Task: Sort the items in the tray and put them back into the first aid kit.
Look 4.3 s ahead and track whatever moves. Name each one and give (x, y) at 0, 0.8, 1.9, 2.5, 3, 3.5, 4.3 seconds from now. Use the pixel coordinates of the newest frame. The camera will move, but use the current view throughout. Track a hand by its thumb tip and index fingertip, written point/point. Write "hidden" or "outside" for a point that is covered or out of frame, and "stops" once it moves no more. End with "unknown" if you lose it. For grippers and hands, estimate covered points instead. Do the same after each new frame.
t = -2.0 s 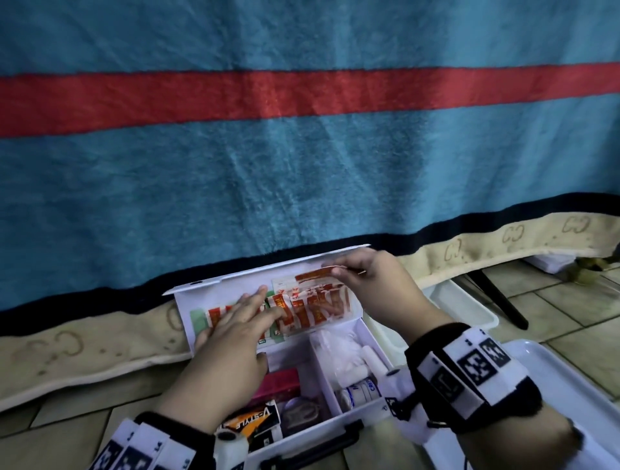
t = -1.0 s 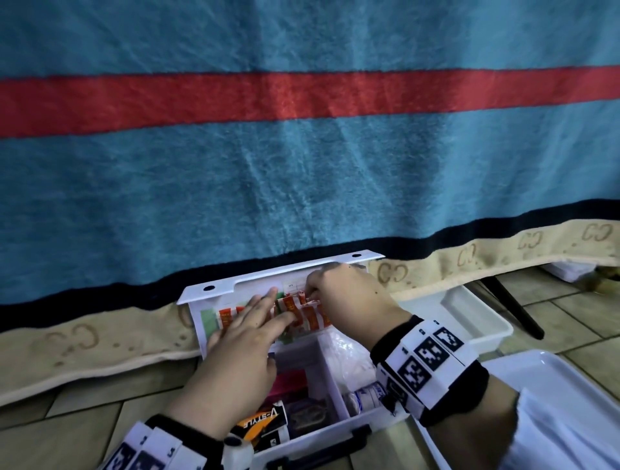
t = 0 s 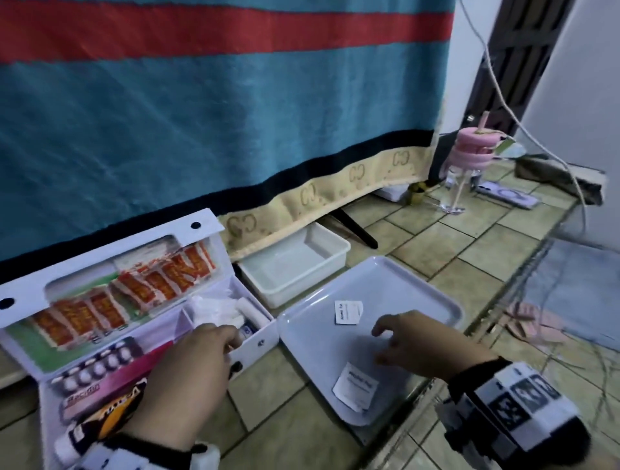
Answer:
white first aid kit box: (145, 339) (145, 339) (147, 328) (141, 333) (144, 331) (158, 333) (146, 333)
white alcohol pad packet: (356, 387) (367, 368) (139, 230) (146, 272) (147, 281) (148, 290) (148, 290)
left hand: (231, 352)/(249, 347) (231, 347)/(247, 343) (112, 349)/(101, 295) (85, 324)/(113, 277) (98, 314)/(115, 285) (119, 305)/(106, 259) (239, 366)/(234, 377)
right hand: (372, 356)/(370, 329) (370, 357)/(368, 343) (146, 220)/(142, 223) (146, 263)/(132, 269) (134, 261)/(128, 259) (189, 236)/(144, 249) (344, 322)/(333, 296)

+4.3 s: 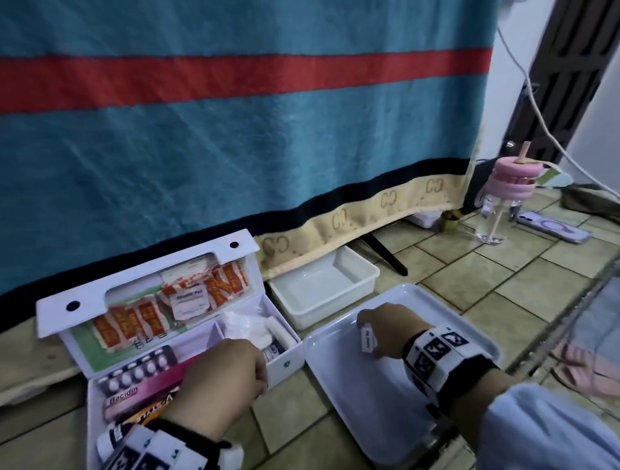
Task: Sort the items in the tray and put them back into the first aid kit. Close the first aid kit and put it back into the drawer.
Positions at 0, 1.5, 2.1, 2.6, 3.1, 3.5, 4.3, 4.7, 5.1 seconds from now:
white first aid kit box: (184, 344) (195, 343) (185, 333) (186, 335) (191, 332) (187, 336) (193, 352) (201, 381) (204, 384)
white alcohol pad packet: (368, 338) (255, 313) (193, 272) (207, 280) (219, 287) (229, 292) (229, 292) hidden hidden
left hand: (265, 384)/(261, 395) (192, 324)/(171, 268) (175, 325)/(175, 287) (180, 321)/(171, 279) (185, 316)/(180, 279) (150, 305)/(138, 257) (33, 337)/(42, 335) (98, 452)/(104, 447) (134, 467)/(142, 400)
right hand: (370, 349)/(360, 322) (245, 307)/(248, 317) (195, 263)/(190, 260) (213, 254)/(203, 259) (214, 257)/(207, 257) (211, 249)/(200, 236) (248, 251)/(243, 252) (291, 367)/(296, 367) (288, 376)/(273, 350)

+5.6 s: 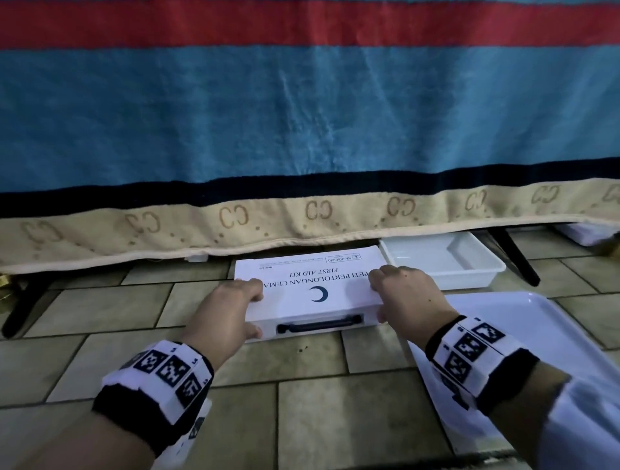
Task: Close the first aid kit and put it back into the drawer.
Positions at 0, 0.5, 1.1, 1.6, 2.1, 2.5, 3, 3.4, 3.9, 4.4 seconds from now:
white plastic container: (443, 260) (443, 260) (460, 250) (474, 242) (484, 263) (464, 269) stops
clear plastic lid: hidden hidden (456, 288) (488, 268) (534, 258) (467, 266) stops
left hand: (263, 330)/(260, 299) (361, 277)/(351, 269) (434, 264)/(441, 264) (430, 252)/(451, 251) (436, 283)/(455, 289) (418, 271)/(408, 265) (408, 270)/(398, 254) (428, 255)/(409, 238) (380, 460)/(355, 378) (377, 447)/(356, 378)
right hand: (386, 301)/(376, 285) (498, 266)/(482, 271) (528, 301)/(516, 292) (549, 254)/(554, 257) (593, 199)/(577, 216) (487, 245)/(497, 244) (479, 243)/(487, 240) (525, 206)/(528, 212) outside outside

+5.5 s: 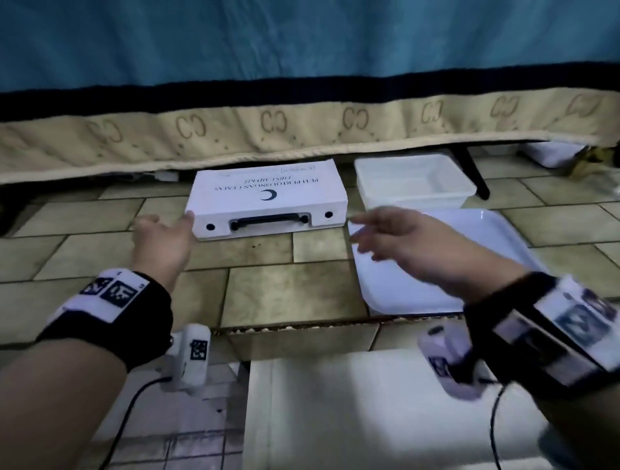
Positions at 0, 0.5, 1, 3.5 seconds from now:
white first aid kit box: (268, 199) (225, 232) (339, 408) (342, 391)
left hand: (190, 209)/(162, 219) (127, 227)/(129, 247) (213, 419)/(185, 414) unknown
right hand: (356, 246)/(348, 232) (290, 238)/(297, 199) outside/(452, 349) unknown

